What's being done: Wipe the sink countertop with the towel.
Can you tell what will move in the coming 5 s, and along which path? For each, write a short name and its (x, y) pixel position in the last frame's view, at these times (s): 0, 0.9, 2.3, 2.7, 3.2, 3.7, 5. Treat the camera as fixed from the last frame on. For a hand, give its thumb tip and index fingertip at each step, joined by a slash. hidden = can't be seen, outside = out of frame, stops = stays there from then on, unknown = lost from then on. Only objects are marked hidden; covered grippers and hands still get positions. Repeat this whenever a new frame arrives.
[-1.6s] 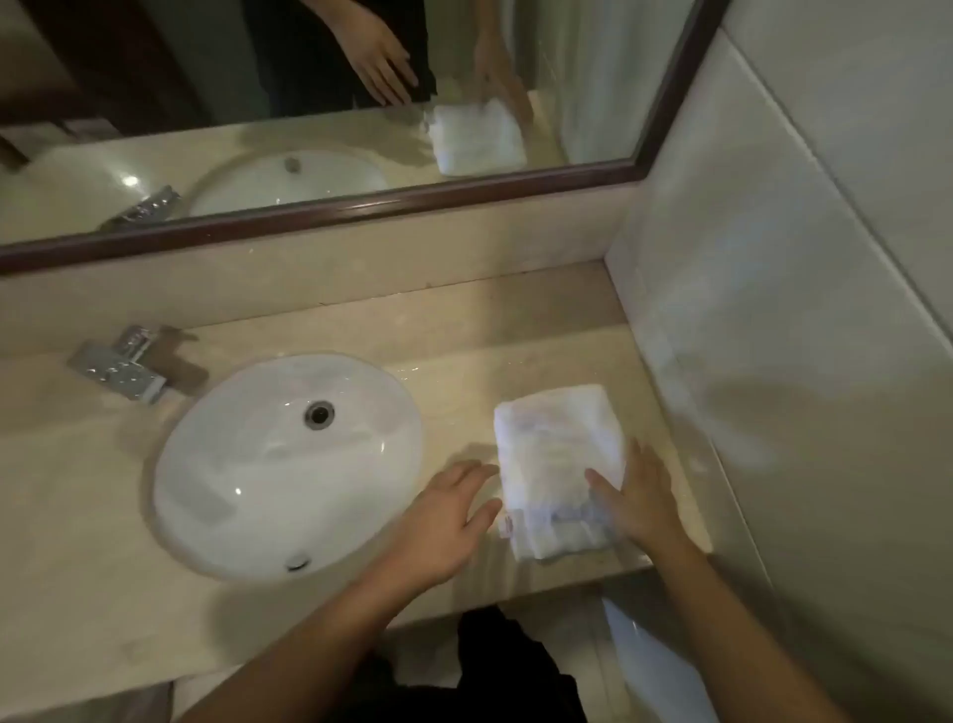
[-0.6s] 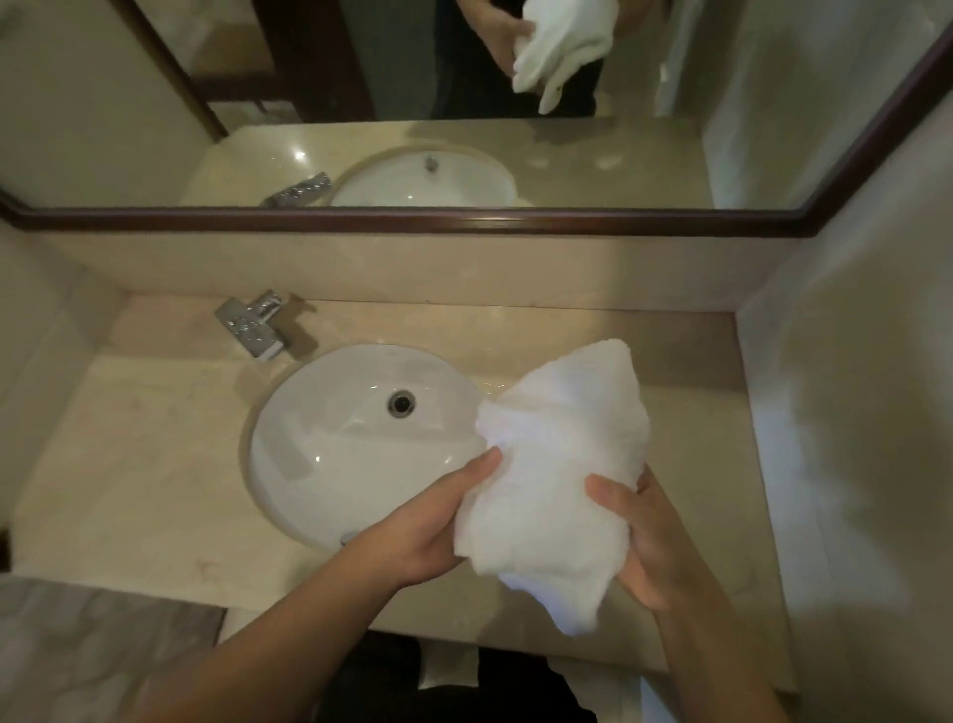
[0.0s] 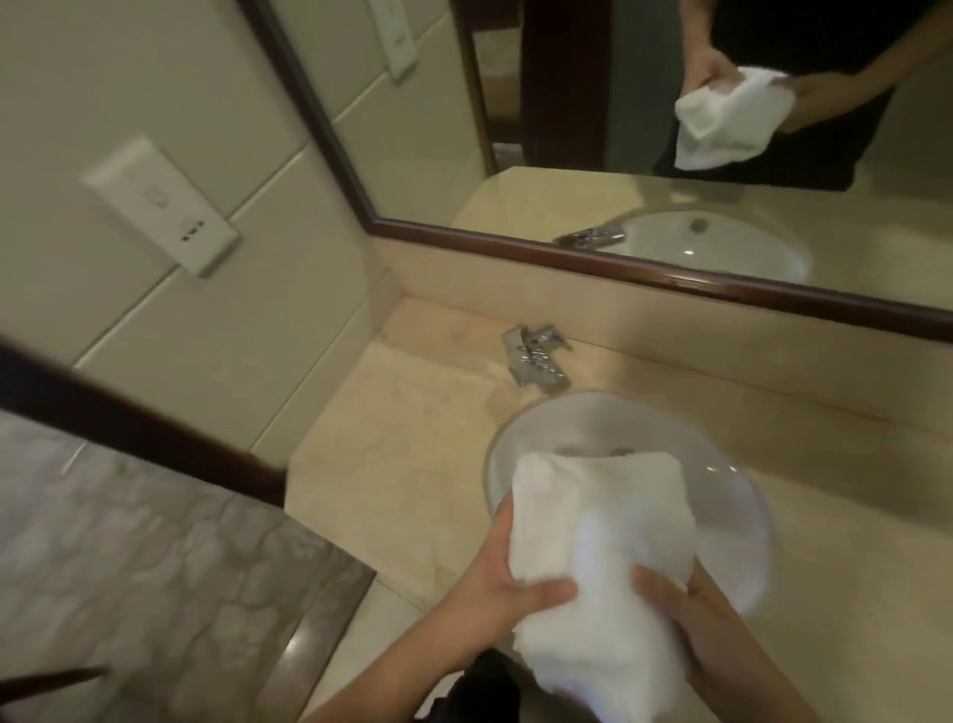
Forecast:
white towel: (603, 574) (419, 480) (405, 369) (359, 457) (405, 486) (472, 417) (396, 446)
left hand: (569, 582)/(538, 490) (392, 465)/(392, 433) (385, 367)/(392, 342) (340, 456)/(346, 421) (388, 481)/(394, 442) (453, 407)/(460, 377) (385, 435)/(396, 408)
right hand: (619, 582)/(619, 535) (429, 466)/(447, 442) (392, 368)/(410, 345) (347, 455)/(366, 426) (403, 485)/(421, 452) (469, 418)/(485, 388) (394, 443)/(414, 415)

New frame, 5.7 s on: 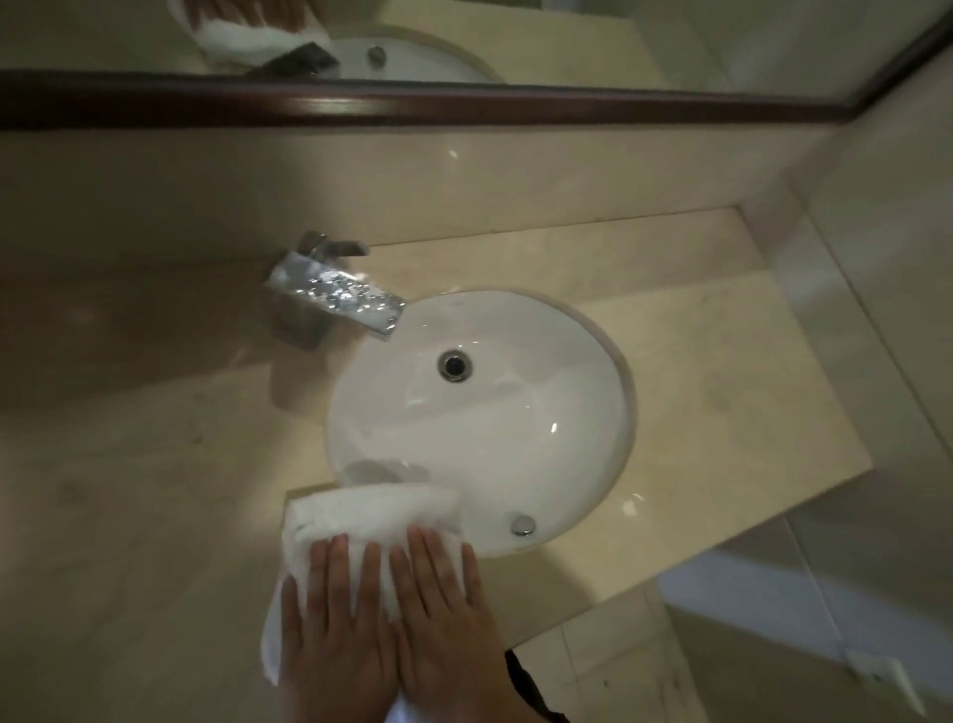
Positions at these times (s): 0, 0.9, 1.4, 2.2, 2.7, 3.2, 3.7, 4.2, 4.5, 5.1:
white towel: (375, 589) (641, 507) (692, 451) (789, 373) (728, 258) (681, 270) (570, 280) (650, 288) (646, 293) (574, 282)
left hand: (373, 608)/(356, 551) (679, 539)/(657, 495) (712, 478)/(702, 437) (805, 357)/(794, 331) (725, 251)/(729, 221) (667, 290)/(671, 243) (540, 298)/(547, 258) (650, 291)/(648, 251) (624, 281)/(625, 254) (560, 313)/(536, 317)
right hand: (398, 608)/(404, 547) (689, 531)/(679, 487) (735, 469)/(728, 442) (787, 369)/(795, 352) (743, 249)/(735, 235) (688, 264)/(681, 244) (563, 281)/(570, 256) (656, 282)/(654, 259) (644, 277)/(646, 257) (566, 276)/(578, 242)

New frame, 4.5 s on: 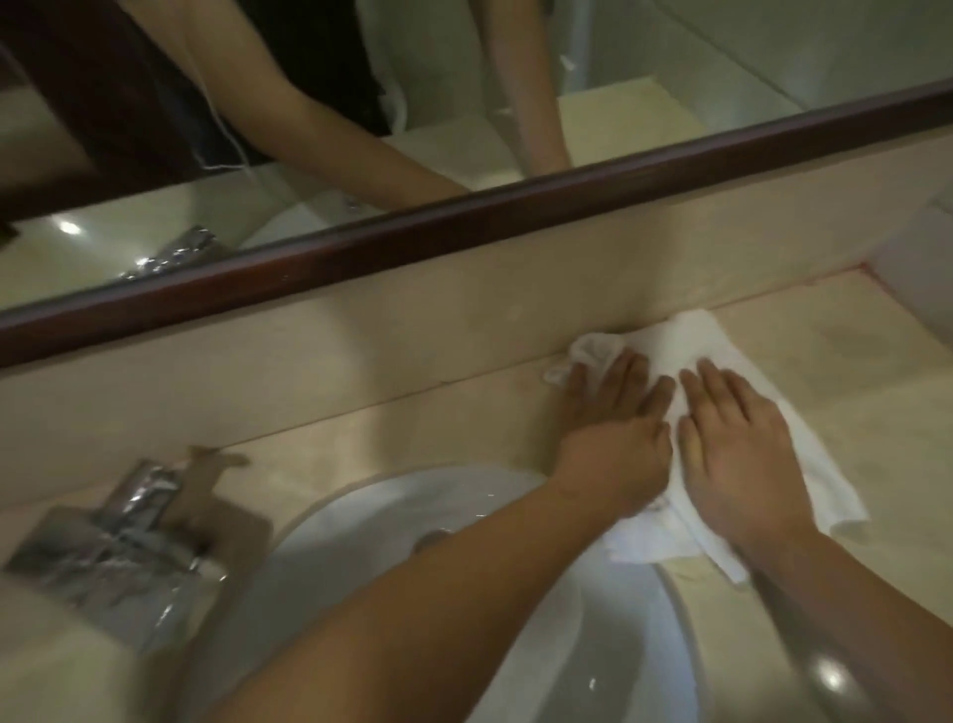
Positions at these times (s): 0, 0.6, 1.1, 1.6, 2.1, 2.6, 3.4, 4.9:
white towel: (700, 444) (565, 444) (568, 446) (564, 449) (452, 489) (332, 502) (794, 573) outside
left hand: (656, 430)/(655, 383) (530, 512)/(501, 511) (577, 482)/(512, 474) (582, 488)/(570, 481) (444, 523)/(431, 506) (326, 533)/(331, 521) (834, 623)/(786, 583) outside
right hand: (688, 422)/(695, 381) (543, 442)/(569, 379) (537, 423)/(532, 363) (536, 424)/(528, 371) (407, 459)/(407, 408) (308, 480)/(314, 439) (784, 518)/(759, 446) outside

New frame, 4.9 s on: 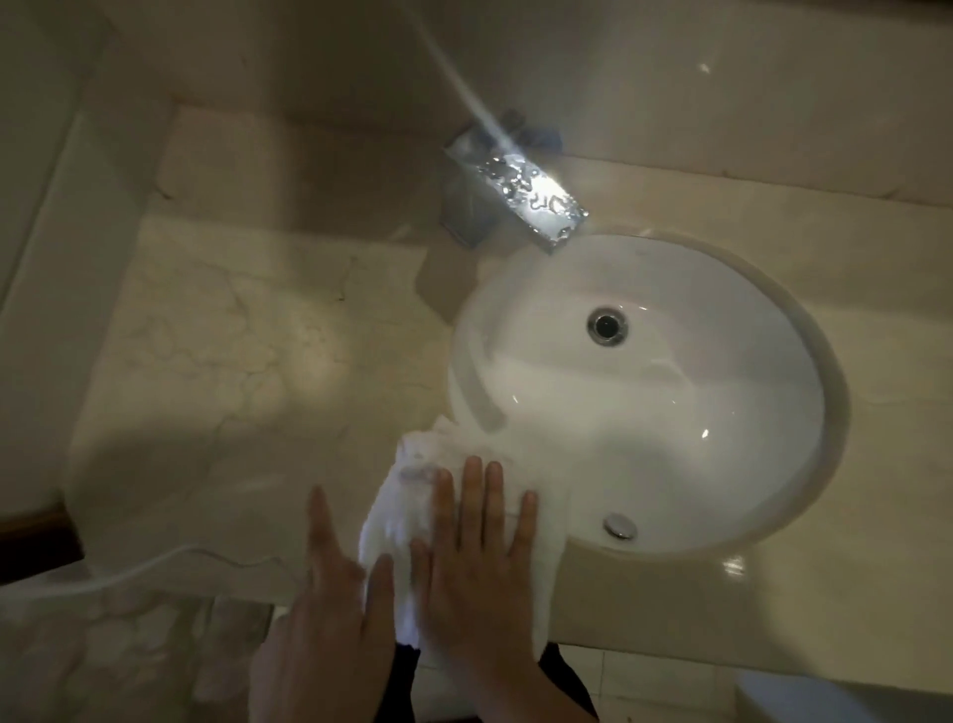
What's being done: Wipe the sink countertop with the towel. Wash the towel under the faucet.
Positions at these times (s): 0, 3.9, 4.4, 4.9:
white towel: (465, 544) outside (924, 607) (616, 376)
right hand: (422, 542)/(453, 472) outside outside (569, 498)/(586, 394)

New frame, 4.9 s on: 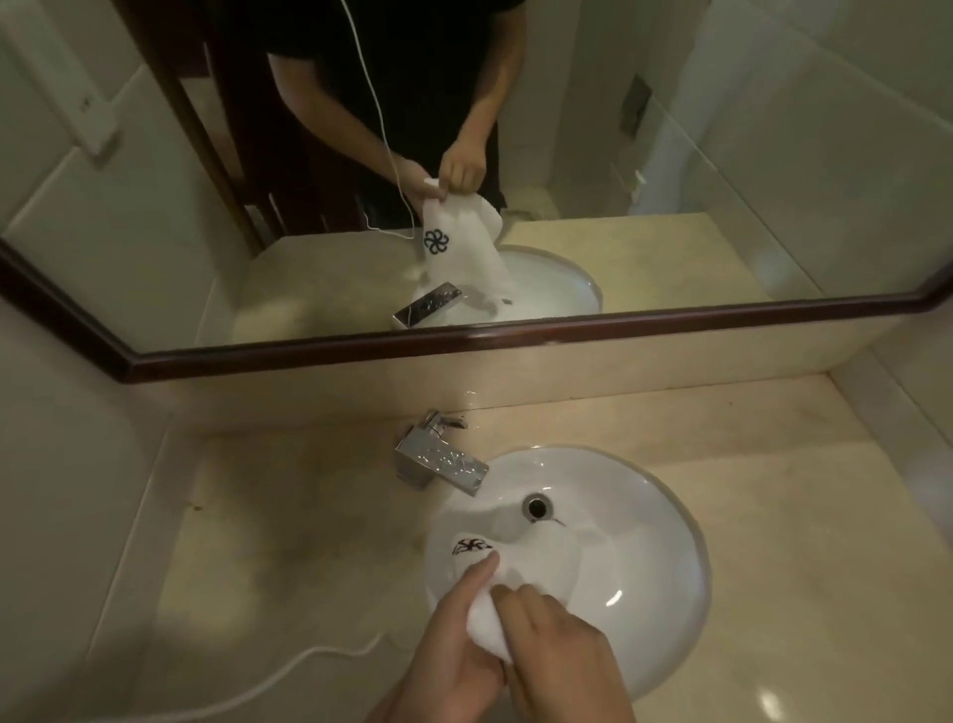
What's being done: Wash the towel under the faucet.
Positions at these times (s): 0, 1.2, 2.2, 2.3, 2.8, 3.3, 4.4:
white towel: (514, 581) (500, 530) (502, 520) (504, 526) (514, 520) (514, 510) (501, 524)
left hand: (525, 564)/(540, 566) (475, 548)/(499, 528) (477, 543)/(496, 508) (479, 544)/(497, 514) (482, 547)/(470, 543) (464, 486)/(479, 486) (470, 492)/(486, 508)
right hand: (512, 667)/(504, 595) (451, 412)/(454, 416) (546, 443)/(545, 470) (538, 473)/(533, 514) (530, 491)/(523, 494) (523, 463)/(524, 493) (507, 468)/(508, 502)

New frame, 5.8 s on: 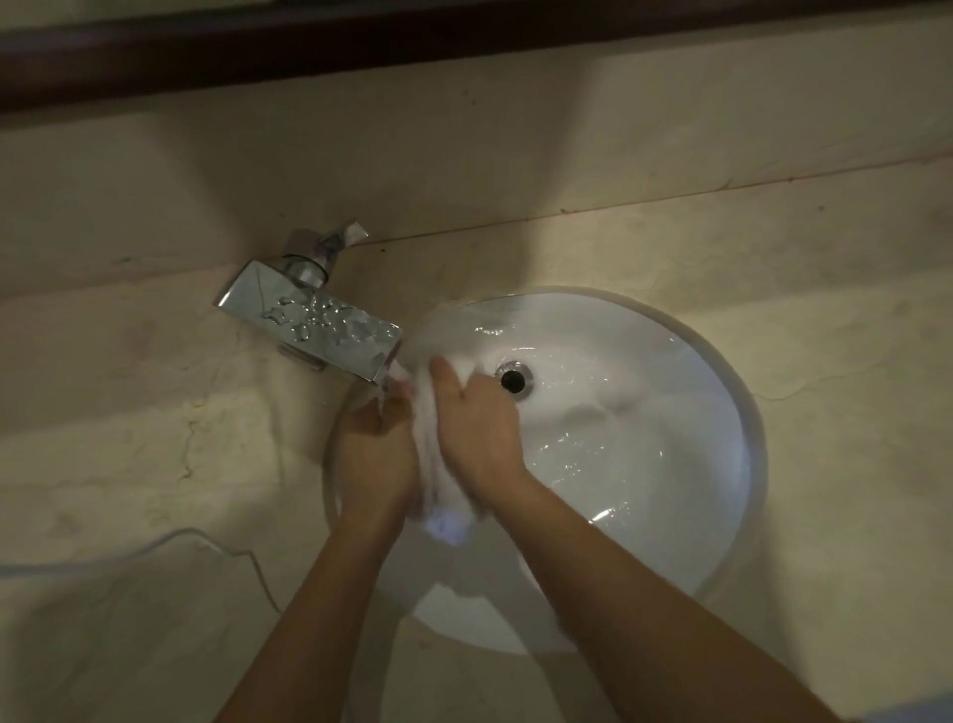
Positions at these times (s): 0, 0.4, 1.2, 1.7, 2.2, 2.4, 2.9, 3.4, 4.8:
white towel: (435, 450) (432, 443) (427, 468) (432, 439) (446, 404) (472, 383) (508, 404) (499, 413) (453, 436)
left hand: (398, 386)/(407, 389) (388, 360)/(409, 394) (390, 397)/(392, 401) (386, 367)/(408, 388) (382, 381)/(403, 381) (389, 378)/(404, 383) (432, 354)/(467, 364) (436, 362)/(455, 388) (396, 375)/(427, 420)
right hand: (439, 354)/(442, 397) (435, 371)/(431, 414) (426, 389)/(420, 434) (443, 355)/(433, 398) (493, 334)/(484, 366) (532, 302)/(507, 324) (558, 318)/(520, 323) (526, 350)/(511, 365) (429, 351)/(441, 370)

